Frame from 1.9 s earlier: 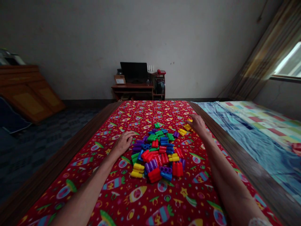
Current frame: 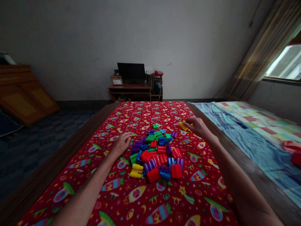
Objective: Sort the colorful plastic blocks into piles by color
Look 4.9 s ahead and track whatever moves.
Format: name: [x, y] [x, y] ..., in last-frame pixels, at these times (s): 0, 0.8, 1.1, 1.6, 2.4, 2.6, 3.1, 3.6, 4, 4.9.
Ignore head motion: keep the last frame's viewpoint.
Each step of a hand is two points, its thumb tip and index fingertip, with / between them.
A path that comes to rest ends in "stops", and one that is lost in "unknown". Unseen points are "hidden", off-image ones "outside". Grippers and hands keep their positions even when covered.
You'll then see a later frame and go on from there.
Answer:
purple plastic block: [174, 134] [156, 134] [147, 134] [145, 141] [163, 126] [165, 127] [165, 127] [165, 127] hidden hidden
purple plastic block: hidden hidden hidden [134, 139] [134, 139] [132, 141] [129, 135] [147, 133] [163, 127] [163, 127]
purple plastic block: hidden hidden hidden hidden hidden hidden [130, 147] [130, 145] [131, 144] [168, 125]
purple plastic block: [180, 163] [180, 163] [180, 168] [185, 171] [184, 164] stops
wide purple plastic block: [150, 166] [150, 166] [149, 168] [149, 175] stops
blue plastic block: [165, 175] [165, 175] [163, 186] [165, 191] stops
red plastic block: [176, 171] [176, 171] [176, 178] stops
left hand: [130, 138]/[135, 137] [130, 137]/[135, 137] [130, 136]/[134, 135] [130, 136]/[135, 135] [131, 136]/[135, 137] [136, 141]/[139, 138] [134, 138]/[133, 133] [144, 139]/[143, 126] [133, 148]/[134, 144] [128, 150]/[130, 148]
right hand: [183, 124]/[184, 128] [163, 129]/[159, 128] [153, 126]/[148, 128] [147, 145]/[145, 143] [158, 137]/[155, 135] [152, 147]/[151, 143] [166, 125]/[165, 122] [151, 133]/[147, 130] [167, 123]/[165, 121] [169, 122]/[167, 120]

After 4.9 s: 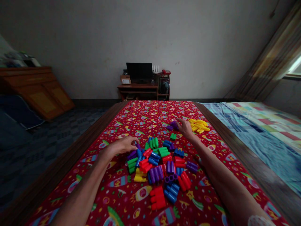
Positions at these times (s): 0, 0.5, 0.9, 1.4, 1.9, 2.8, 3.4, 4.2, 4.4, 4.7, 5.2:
purple plastic block: [137, 146] [141, 141] [156, 136] [175, 125] hidden hidden hidden hidden hidden hidden hidden
purple plastic block: [132, 155] [132, 155] [134, 153] [136, 150] [162, 130] [169, 127] hidden hidden hidden hidden hidden
purple plastic block: hidden hidden hidden [171, 147] [171, 147] [171, 147] [157, 140] [170, 127] hidden hidden hidden
purple plastic block: [192, 167] [192, 167] [192, 167] [192, 167] [192, 167] [192, 167] [192, 167] [192, 167] [192, 167] [192, 167] [180, 145]
blue plastic block: [179, 153] [179, 153] [179, 153] [179, 153] [179, 153] [179, 153] [179, 153] [179, 153] [179, 153] [179, 153] [174, 142]
left hand: [135, 148]/[137, 146] [144, 145]/[144, 142] [151, 139]/[150, 133] [137, 148]/[139, 146] [152, 137]/[152, 131] [153, 151]/[155, 149] [157, 142]/[156, 136] [145, 134]/[146, 131] [145, 136]/[149, 134] [144, 135]/[149, 139] [145, 137]/[148, 139]
right hand: [176, 122]/[174, 119] [156, 137]/[153, 139] [157, 132]/[154, 132] [179, 119]/[176, 117] [163, 127]/[160, 128] [169, 147]/[169, 142] [162, 137]/[160, 137] [172, 138]/[172, 139] [162, 145]/[157, 144] [184, 156]/[179, 147] [179, 148]/[176, 144]

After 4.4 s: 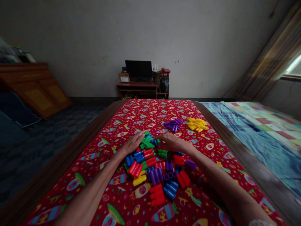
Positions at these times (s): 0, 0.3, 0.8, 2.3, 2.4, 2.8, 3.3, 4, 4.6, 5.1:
purple plastic block: [190, 164] [190, 164] [179, 144] hidden hidden hidden hidden hidden hidden hidden
purple plastic block: [170, 176] [170, 176] [170, 176] hidden [168, 137] [171, 127] hidden hidden hidden hidden
blue plastic block: [178, 151] [178, 151] [173, 141] hidden hidden [168, 141] stops
right hand: [161, 143]/[157, 142] [183, 154]/[178, 145] [178, 147]/[175, 142] unknown

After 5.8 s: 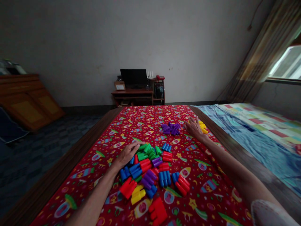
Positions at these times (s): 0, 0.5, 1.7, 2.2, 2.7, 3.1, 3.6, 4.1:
purple plastic block: [157, 161] [157, 161] [157, 161] [168, 138] [171, 137] [172, 137] [172, 137] hidden
wide purple plastic block: [149, 180] [149, 180] [149, 180] [149, 180] [149, 180] [149, 179] [171, 125] [175, 125]
right hand: [184, 125]/[183, 123] [159, 130]/[160, 128] [160, 155]/[161, 155] [169, 137]/[168, 137] [169, 130]/[166, 129] [150, 187]/[144, 177] [173, 127]/[171, 123] [172, 137]/[172, 137]

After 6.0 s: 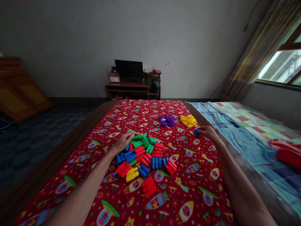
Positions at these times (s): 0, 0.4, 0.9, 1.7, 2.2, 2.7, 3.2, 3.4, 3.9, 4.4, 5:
blue plastic block: [156, 163] [156, 163] [159, 154] [182, 141] [196, 133] hidden hidden hidden hidden hidden hidden
blue plastic block: [130, 156] [130, 156] [130, 156] [136, 150] [166, 135] [189, 132] [192, 133] hidden hidden hidden hidden
blue plastic block: hidden hidden hidden hidden hidden [140, 141] [138, 143] [142, 138] [163, 143] [189, 133] [199, 133]
left hand: [136, 135]/[139, 135] [136, 135]/[139, 136] [136, 136]/[140, 136] [134, 154]/[139, 146] [146, 138]/[148, 136] [142, 142]/[140, 140] [138, 145]/[138, 142] [143, 140]/[143, 136] [157, 146]/[157, 139] [139, 138]/[141, 135] [145, 144]/[150, 140]
right hand: [196, 130]/[196, 130] [169, 139]/[166, 137] [158, 158]/[153, 154] [179, 131]/[177, 130] [166, 140]/[162, 133] [186, 133]/[184, 130] [165, 144]/[166, 146] [164, 144]/[162, 144] [165, 140]/[164, 143] [191, 131]/[192, 135] [180, 134]/[179, 137]

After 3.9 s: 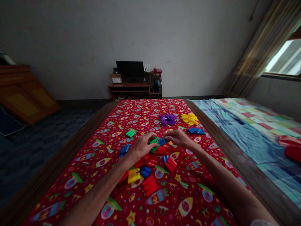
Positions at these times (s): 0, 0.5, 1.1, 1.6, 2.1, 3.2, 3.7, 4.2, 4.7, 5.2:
blue plastic block: [162, 141] [190, 131] [199, 131] hidden hidden hidden hidden hidden hidden hidden
blue plastic block: hidden hidden [150, 140] [159, 141] [197, 135] hidden hidden hidden hidden hidden
blue plastic block: [125, 149] [125, 149] [125, 149] [125, 149] [126, 149] [194, 132] [196, 133] hidden hidden hidden
blue plastic block: [122, 158] [122, 158] [122, 158] [122, 158] [122, 158] [127, 152] [157, 148] [193, 131] [195, 132] hidden
blue plastic block: [166, 159] [166, 159] [166, 159] [166, 159] [166, 159] [166, 159] [166, 159] [164, 161] [159, 146] [193, 129]
left hand: [157, 144]/[157, 138] [140, 137]/[142, 134] [146, 143]/[150, 138] [157, 141]/[156, 140] [124, 151]/[127, 147] [126, 156]/[130, 154] [162, 152]/[163, 143] [163, 166]/[169, 153] [159, 143]/[157, 139] [145, 146]/[146, 143]
right hand: [164, 138]/[164, 142] [192, 129]/[192, 133] [180, 132]/[179, 136] [160, 143]/[158, 141] [195, 131]/[197, 133] [195, 135]/[196, 135] [159, 148]/[154, 145] [193, 127]/[191, 128] [168, 140]/[163, 136] [193, 126]/[192, 125]

